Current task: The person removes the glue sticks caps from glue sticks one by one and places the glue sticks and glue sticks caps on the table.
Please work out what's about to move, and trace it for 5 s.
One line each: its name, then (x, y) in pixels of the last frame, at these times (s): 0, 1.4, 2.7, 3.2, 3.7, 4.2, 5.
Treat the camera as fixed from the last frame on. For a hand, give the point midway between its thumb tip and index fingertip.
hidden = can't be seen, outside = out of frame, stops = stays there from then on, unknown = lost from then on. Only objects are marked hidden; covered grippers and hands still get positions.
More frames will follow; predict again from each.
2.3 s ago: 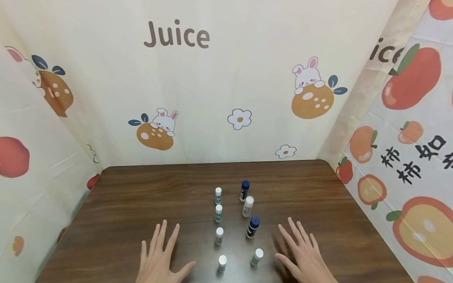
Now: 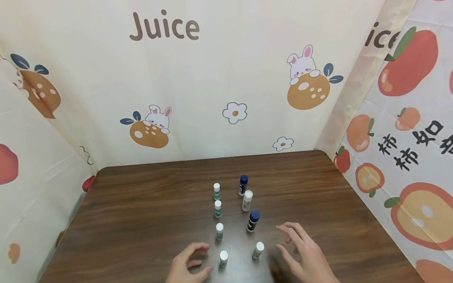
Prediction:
green and white glue stick: (223, 262) (223, 262) (214, 254) (213, 255) stops
left hand: (211, 260) (227, 263) (220, 256) stops
right hand: (278, 241) (245, 252) (234, 250) (226, 255) (222, 259) stops

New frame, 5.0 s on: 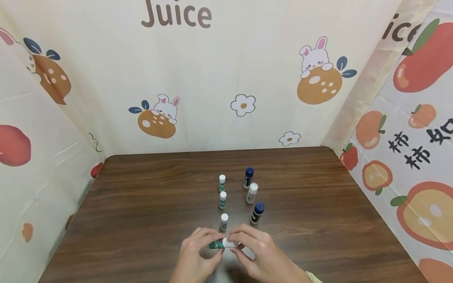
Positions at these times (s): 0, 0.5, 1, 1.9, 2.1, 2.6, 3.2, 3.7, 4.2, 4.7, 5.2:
green and white glue stick: (216, 244) (214, 242) (211, 241) (200, 229) (197, 224) (187, 213) (178, 204) (174, 198) (173, 196) stops
white glue stick cap: (229, 242) (231, 241) (235, 243) (241, 250) (242, 251) (245, 257) (253, 267) (262, 274) (272, 274) (280, 271) (288, 258)
left hand: (224, 245) (221, 245) (216, 243) (203, 230) (200, 226) (189, 215) (179, 205) (174, 199) (172, 196) stops
right hand: (228, 249) (229, 247) (231, 249) (236, 256) (235, 257) (239, 264) (249, 274) (258, 279) (267, 279) (277, 277) (284, 264)

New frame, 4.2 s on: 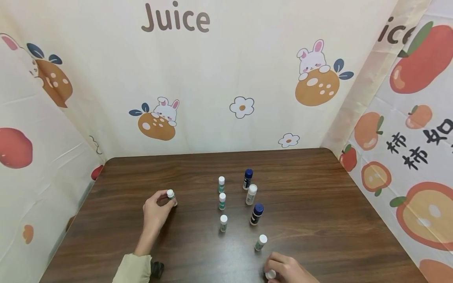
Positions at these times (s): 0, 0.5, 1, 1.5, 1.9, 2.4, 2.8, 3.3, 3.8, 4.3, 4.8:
white glue stick cap: (270, 274) (279, 272) (287, 259) (289, 255) (289, 254) (289, 254) (290, 253) (290, 253) (290, 253) (290, 253) hidden
left hand: (172, 198) (169, 196) (169, 196) (167, 205) (180, 217) (199, 230) (216, 239) (230, 242) (241, 243) (252, 243) (260, 245)
right hand: (266, 280) (276, 278) (283, 265) (284, 262) (284, 262) (286, 258) (285, 254) (283, 253) (280, 250) (273, 244) (265, 241)

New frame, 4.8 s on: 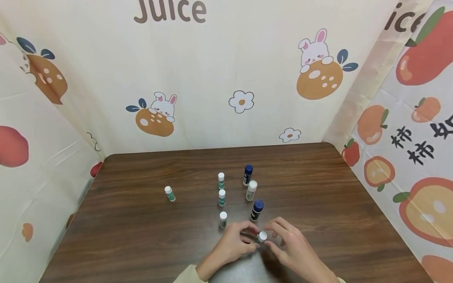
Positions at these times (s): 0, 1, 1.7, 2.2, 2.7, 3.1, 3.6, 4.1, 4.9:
green and white glue stick: (260, 241) (252, 232) (248, 232) (247, 233) (245, 231) (242, 232) (230, 232) (217, 229) (190, 217)
white glue stick cap: (263, 236) (263, 230) (263, 231) (262, 232) (264, 231) (267, 230) (271, 230) (275, 229) (278, 231)
left hand: (260, 242) (259, 235) (257, 235) (255, 237) (252, 236) (247, 236) (236, 235) (220, 232) (193, 220)
right hand: (265, 239) (258, 235) (256, 236) (255, 237) (256, 237) (261, 236) (265, 234) (269, 234) (274, 235)

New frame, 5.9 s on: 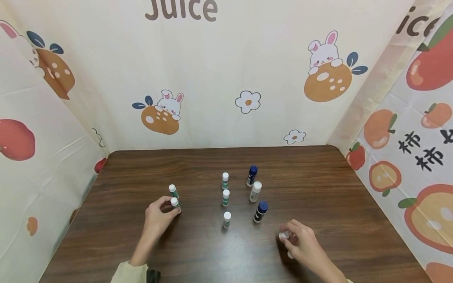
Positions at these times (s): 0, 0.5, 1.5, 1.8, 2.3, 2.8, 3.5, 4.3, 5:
left hand: (176, 207) (173, 205) (179, 212) (193, 219) (205, 222) (218, 225) (228, 223) stops
right hand: (281, 239) (281, 241) (284, 239) (282, 235) (281, 233) (276, 232) (268, 230) (258, 226) (248, 224)

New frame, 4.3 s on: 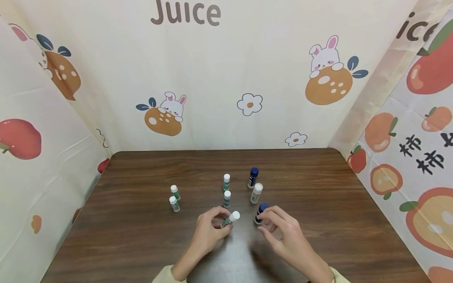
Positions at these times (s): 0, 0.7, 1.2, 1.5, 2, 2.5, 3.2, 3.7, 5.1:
green and white glue stick: (229, 221) (226, 223) (227, 225) (227, 227) (226, 227) (224, 228) (222, 229) (220, 228) (206, 224)
white glue stick cap: (235, 215) (237, 219) (240, 221) (241, 223) (241, 224) (241, 225) (242, 225) (244, 225) (254, 230)
left hand: (231, 223) (231, 225) (233, 228) (233, 230) (232, 231) (230, 232) (227, 233) (224, 231) (209, 226)
right hand: (259, 226) (249, 225) (243, 226) (240, 228) (237, 230) (238, 231) (240, 231) (240, 231) (250, 234)

